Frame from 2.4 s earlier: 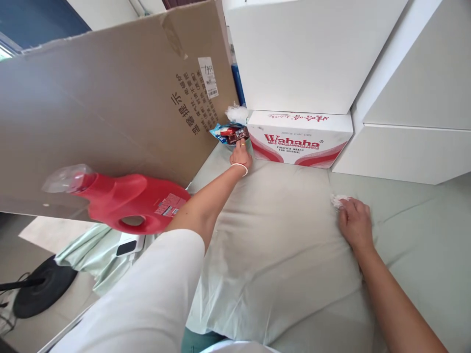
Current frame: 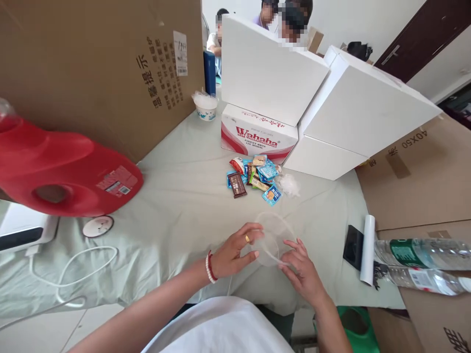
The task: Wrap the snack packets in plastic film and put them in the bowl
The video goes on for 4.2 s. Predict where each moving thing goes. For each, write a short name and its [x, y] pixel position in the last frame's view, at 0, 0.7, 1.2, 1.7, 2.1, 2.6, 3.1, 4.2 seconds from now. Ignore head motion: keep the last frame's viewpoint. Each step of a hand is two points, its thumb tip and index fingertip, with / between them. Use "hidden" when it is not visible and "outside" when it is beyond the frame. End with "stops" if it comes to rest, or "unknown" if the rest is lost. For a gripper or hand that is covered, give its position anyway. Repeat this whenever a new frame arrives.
clear plastic bowl: [271, 238] [315, 191] [318, 187] stops
white paper cup: [206, 110] [206, 110] [206, 110] [202, 117] [198, 124] [265, 210] [264, 227] [223, 250]
crumpled plastic film wad: [205, 100] [205, 100] [205, 100] [198, 107] [193, 113] [267, 207] [262, 223] [288, 168]
left hand: [259, 253]/[265, 242] [188, 235]/[192, 234] [206, 140]/[207, 133] unknown
right hand: [284, 267]/[280, 262] [302, 188]/[303, 181] [289, 194]/[291, 187] [289, 194]/[290, 187] [289, 193]/[290, 187] [291, 189]/[292, 182] [256, 237]/[257, 218] [282, 175]/[284, 166]

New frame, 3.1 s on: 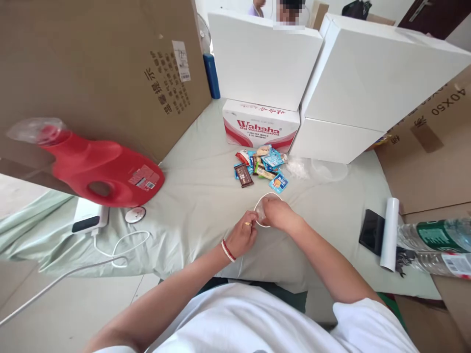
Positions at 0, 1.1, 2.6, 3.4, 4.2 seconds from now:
white paper cup: [268, 210] [225, 224] hidden hidden hidden
crumpled plastic film wad: [268, 208] [293, 154] [297, 158] stops
clear plastic film sheet: hidden hidden hidden [296, 182] [263, 233]
left hand: [253, 227]/[261, 221] [214, 248]/[224, 247] [214, 250]/[224, 230] [211, 249]/[215, 241] [256, 242]/[256, 243]
right hand: [263, 221]/[263, 203] [287, 162]/[289, 152] [392, 155]/[383, 157] [289, 184]/[291, 176] [247, 273]/[247, 277]

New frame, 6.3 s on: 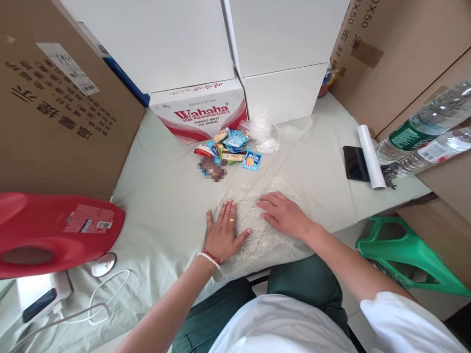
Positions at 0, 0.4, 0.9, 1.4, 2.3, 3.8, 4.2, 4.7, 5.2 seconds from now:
blue cracker packet: [252, 161] [252, 161] [251, 162] [232, 139] [241, 140] [251, 215] [256, 210] stops
light blue snack packet: [236, 140] [236, 140] [236, 140] [236, 140] [239, 138] [249, 217] [254, 214] [255, 212] [261, 214]
clear plastic film sheet: [263, 224] [271, 217] [271, 217] [271, 217] [271, 217] [271, 217] [271, 217] [271, 217] [262, 216]
right hand: [263, 212]/[255, 208] [276, 169]/[273, 170] [249, 163]/[255, 156] [239, 143]/[229, 130] [238, 142]/[242, 136] [254, 227]/[244, 210] [262, 222]/[249, 199] [260, 220]/[248, 200] [281, 240]/[274, 235]

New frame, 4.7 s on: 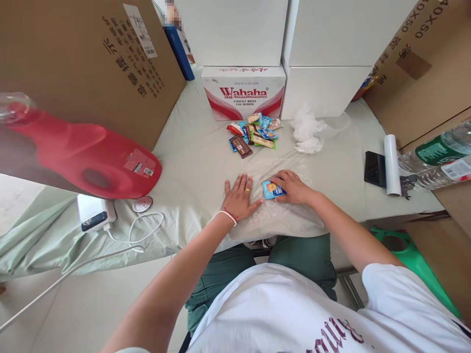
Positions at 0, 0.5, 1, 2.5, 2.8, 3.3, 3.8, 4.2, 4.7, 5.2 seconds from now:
blue cracker packet: [273, 189] [275, 190] [275, 190] [272, 189] [272, 188] [276, 185] [275, 186] [261, 188] [331, 132] hidden
clear plastic film sheet: [283, 204] [274, 200] [271, 191] [270, 189] [267, 188] [280, 186] [277, 186] [260, 189] [331, 135] hidden
left hand: [261, 198]/[252, 177] [236, 204]/[252, 194] [246, 199]/[248, 204] [264, 198]/[273, 196] [240, 177]/[235, 179] [282, 192]/[283, 186] [278, 201]/[284, 188] [250, 215]/[255, 205] [230, 215]/[231, 207] [228, 215]/[231, 205]
right hand: [275, 200]/[267, 181] [293, 219]/[287, 214] [291, 187]/[286, 190] [281, 196]/[267, 189] [282, 196]/[267, 193] [287, 203]/[278, 203] [291, 179]/[294, 180] [256, 194]/[260, 187] [338, 135]/[333, 130] unknown

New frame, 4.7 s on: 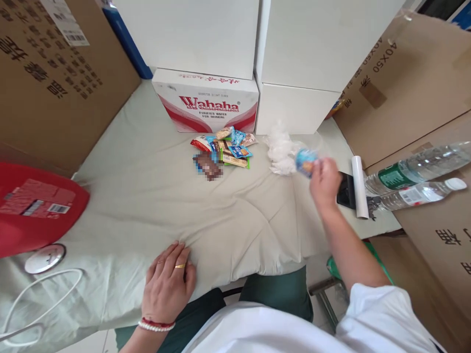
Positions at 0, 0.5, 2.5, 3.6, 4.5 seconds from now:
blue cracker packet: [307, 163] hidden [282, 147] stops
crumpled plastic film wad: [280, 147] [280, 147] [280, 147] hidden [274, 136]
small crumpled plastic film wad: [283, 166] [283, 166] [283, 166] hidden [277, 142]
clear plastic film sheet: [307, 163] hidden [282, 147] stops
left hand: [190, 261]/[192, 250] [188, 260]/[192, 248] [187, 263]/[191, 252] [211, 248]/[213, 252] [208, 261]/[215, 261]

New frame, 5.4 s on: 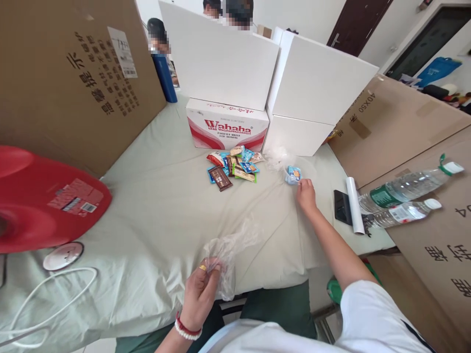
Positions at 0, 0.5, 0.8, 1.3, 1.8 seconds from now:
clear plastic film sheet: [230, 250] [233, 248] [237, 248] [243, 246] [244, 226]
left hand: [220, 265]/[222, 270] [215, 261]/[212, 262] [225, 262]/[216, 263] [232, 244]/[226, 241] [204, 218]/[207, 230]
right hand: [301, 185]/[297, 184] [296, 184]/[300, 176] [262, 229]/[256, 245] [255, 243]/[253, 242] [272, 237]/[271, 237]

